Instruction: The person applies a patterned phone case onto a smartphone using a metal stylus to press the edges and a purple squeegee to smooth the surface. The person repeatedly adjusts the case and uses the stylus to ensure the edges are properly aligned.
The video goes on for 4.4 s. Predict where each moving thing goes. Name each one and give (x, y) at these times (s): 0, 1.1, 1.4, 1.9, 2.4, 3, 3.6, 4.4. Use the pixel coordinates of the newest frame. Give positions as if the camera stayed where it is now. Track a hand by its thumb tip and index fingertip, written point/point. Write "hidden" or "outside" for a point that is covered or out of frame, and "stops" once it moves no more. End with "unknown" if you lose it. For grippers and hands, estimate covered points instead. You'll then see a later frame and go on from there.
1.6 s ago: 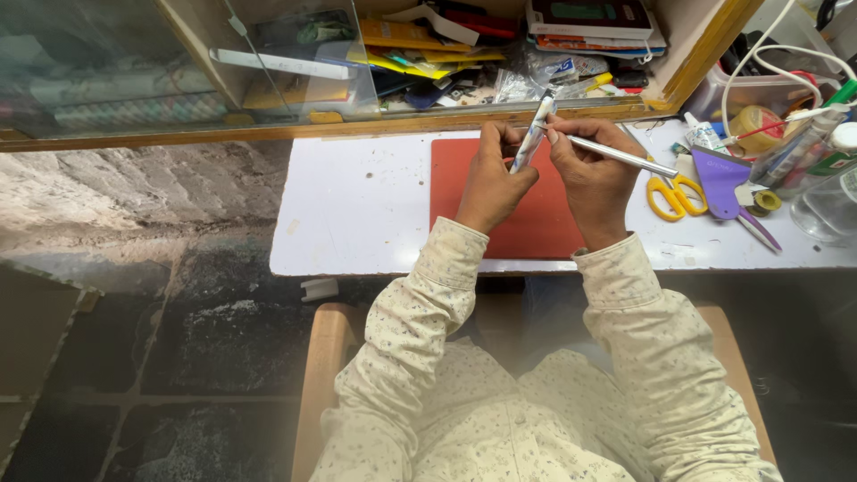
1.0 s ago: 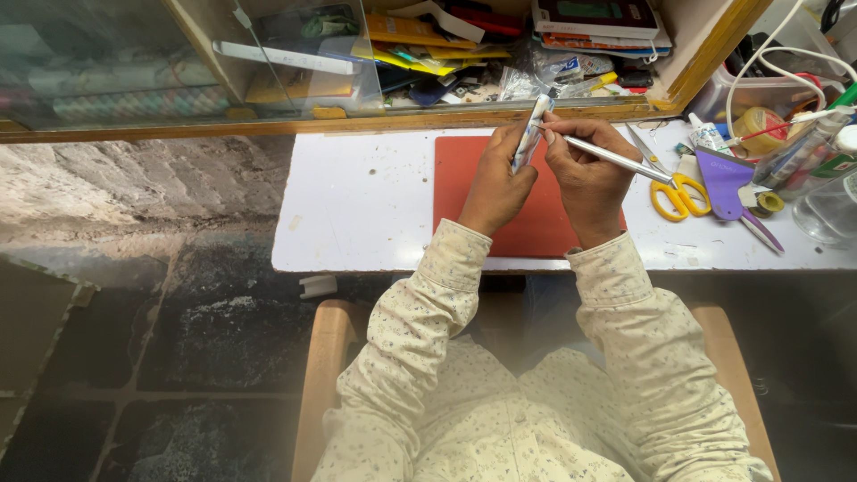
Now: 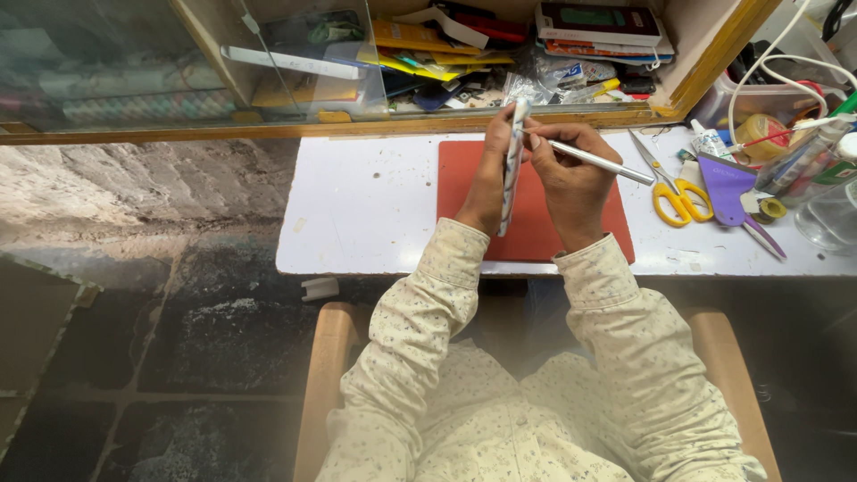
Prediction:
smartphone with blue patterned cover: (512, 167) (491, 155) (490, 157) (489, 159) (505, 183) (509, 194) (546, 188) (540, 192)
silver metal stylus: (593, 161) (563, 189) (563, 194) (569, 207) (598, 188) (604, 208) (606, 238) (649, 229)
left hand: (499, 125)/(521, 100) (457, 151)/(487, 120) (453, 150)/(485, 120) (453, 149)/(483, 119) (507, 177)/(481, 155) (507, 205)/(503, 185) (532, 208)/(524, 190) (511, 205)/(510, 185)
right hand: (535, 135)/(539, 130) (506, 166)/(508, 162) (506, 168)/(510, 166) (514, 182)/(517, 179) (532, 179)/(536, 173) (536, 198)/(537, 191) (553, 204)/(559, 203) (601, 199)/(616, 177)

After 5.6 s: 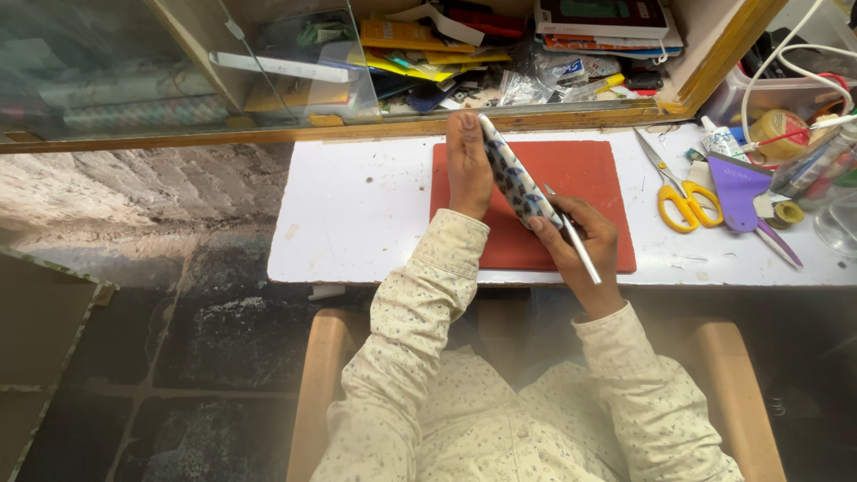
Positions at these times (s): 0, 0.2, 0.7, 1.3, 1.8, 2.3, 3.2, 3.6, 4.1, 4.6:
smartphone with blue patterned cover: (517, 178) (512, 176) (510, 184) (512, 184) (516, 185) (518, 187) (518, 186) (532, 190) stops
silver metal stylus: (576, 240) (574, 245) (565, 253) (580, 251) (589, 195) (573, 176) (565, 180) (592, 149) (591, 145) (589, 164)
left hand: (467, 115)/(484, 126) (484, 131)/(485, 109) (493, 137)/(484, 130) (472, 123)/(482, 138) (474, 128)/(494, 138) (487, 130)/(500, 136) (497, 131)/(503, 133) (495, 130)/(504, 135) stops
right hand: (534, 221)/(547, 197) (534, 221)/(544, 198) (527, 228)/(536, 207) (546, 222)/(545, 206) (537, 172)/(541, 159) (514, 160)/(521, 142) (513, 141)/(523, 141) (518, 141)/(527, 135) (518, 143)/(527, 135) (524, 152)/(528, 138)

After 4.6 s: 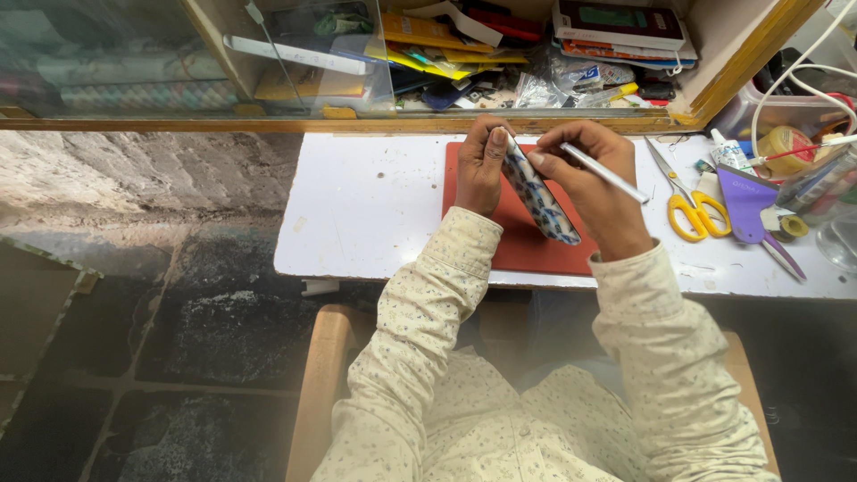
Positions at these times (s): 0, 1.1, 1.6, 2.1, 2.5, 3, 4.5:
smartphone with blue patterned cover: (537, 191) (526, 185) (524, 180) (523, 178) (523, 178) (524, 179) (543, 195)
silver metal stylus: (600, 170) (599, 211) (589, 213) (575, 220) (574, 217) (575, 219) (616, 185)
left hand: (500, 131)/(512, 139) (509, 140)/(513, 144) stops
right hand: (535, 155)/(540, 141) (545, 173)/(553, 163) (539, 174)/(545, 166) (535, 172)/(541, 163) (535, 171)/(542, 163) (535, 175)/(543, 165) (553, 171)/(554, 163)

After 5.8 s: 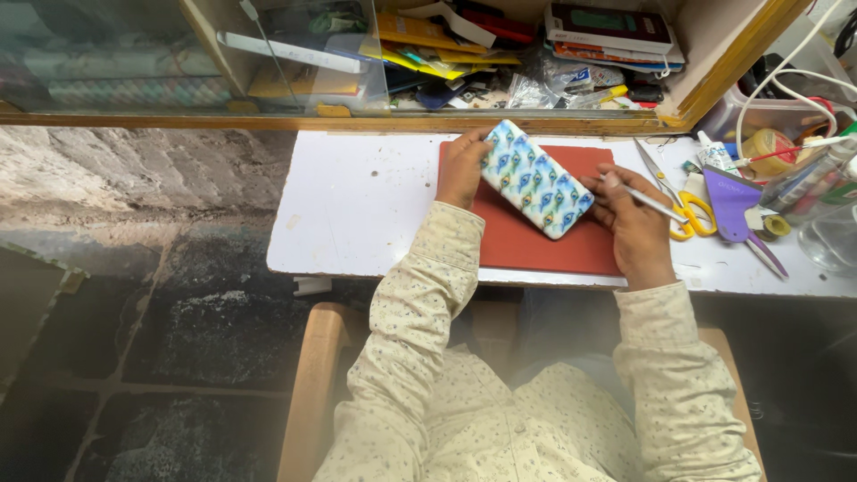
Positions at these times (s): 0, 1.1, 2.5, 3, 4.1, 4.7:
smartphone with blue patterned cover: (534, 179) (546, 187) (502, 160) (497, 157) (506, 162) (508, 162)
silver metal stylus: (643, 198) (664, 143) (578, 256) (588, 230) (588, 245) (590, 248)
left hand: (489, 145)/(503, 132) (526, 150)/(563, 184) (501, 144)/(504, 133) (492, 134)/(498, 148) (509, 148)/(504, 134) (515, 149)/(506, 135)
right hand: (612, 178)/(602, 170) (591, 143)/(596, 117) (532, 222)/(538, 208) (539, 204)/(543, 188) (537, 211)/(539, 200) (542, 214)/(543, 204)

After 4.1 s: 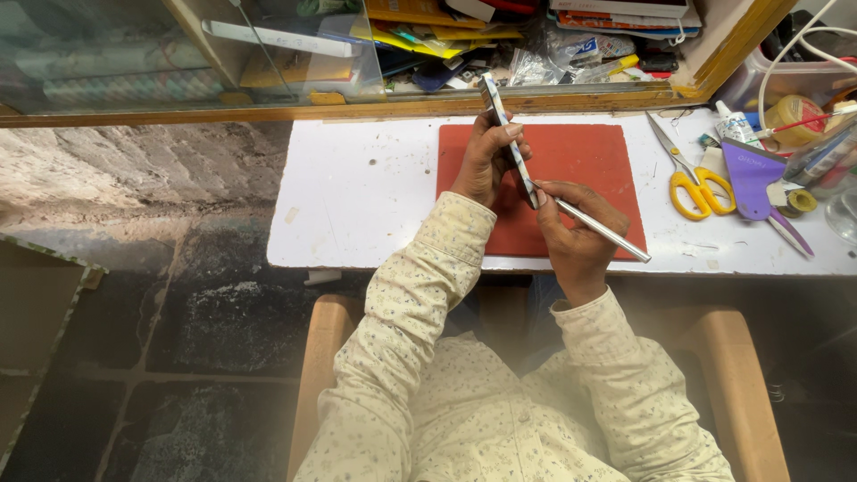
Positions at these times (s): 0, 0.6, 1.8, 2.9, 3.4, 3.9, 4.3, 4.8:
smartphone with blue patterned cover: (510, 143) (512, 143) (505, 145) (483, 162) (486, 175) (522, 178) (525, 182) (517, 171)
silver metal stylus: (597, 228) (600, 230) (614, 212) (610, 198) (620, 192) (630, 148) (633, 155) (651, 169)
left hand: (513, 129)/(508, 114) (519, 129)/(510, 115) (514, 141)/(440, 73) (488, 158)/(439, 137) (468, 182)/(463, 168) (518, 195)/(506, 177) (547, 180)/(539, 154) (540, 182)/(539, 85)
right hand: (543, 194)/(545, 182) (548, 197)/(549, 186) (557, 190)/(558, 180) (552, 184)/(549, 173) (559, 173)/(562, 164) (581, 133)/(583, 127) (594, 136)/(595, 130) (579, 149)/(584, 137)

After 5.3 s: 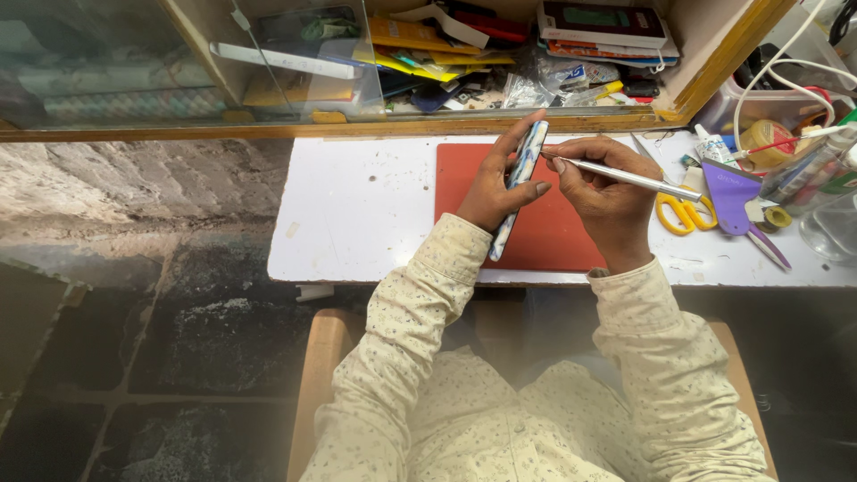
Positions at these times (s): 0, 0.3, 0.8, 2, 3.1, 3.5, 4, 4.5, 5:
smartphone with blue patterned cover: (518, 186) (520, 187) (519, 187) (520, 184) (521, 186) (524, 186) (524, 182) (524, 179) (518, 164)
silver metal stylus: (627, 177) (628, 174) (631, 170) (631, 149) (604, 189) (596, 200) (586, 205) (582, 208) (569, 218)
left hand: (541, 193)/(542, 112) (539, 195)/(543, 113) (537, 195)/(544, 113) (542, 188)/(540, 113) (513, 131)/(532, 111) (508, 131)/(516, 110) (507, 135)/(509, 113) stops
right hand: (559, 159)/(560, 148) (560, 157)/(561, 146) (561, 153)/(562, 144) (564, 146)/(562, 136) (544, 154)/(551, 147) (542, 162)/(548, 154) (535, 163)/(543, 154) (533, 164)/(541, 155) (530, 170)/(536, 160)

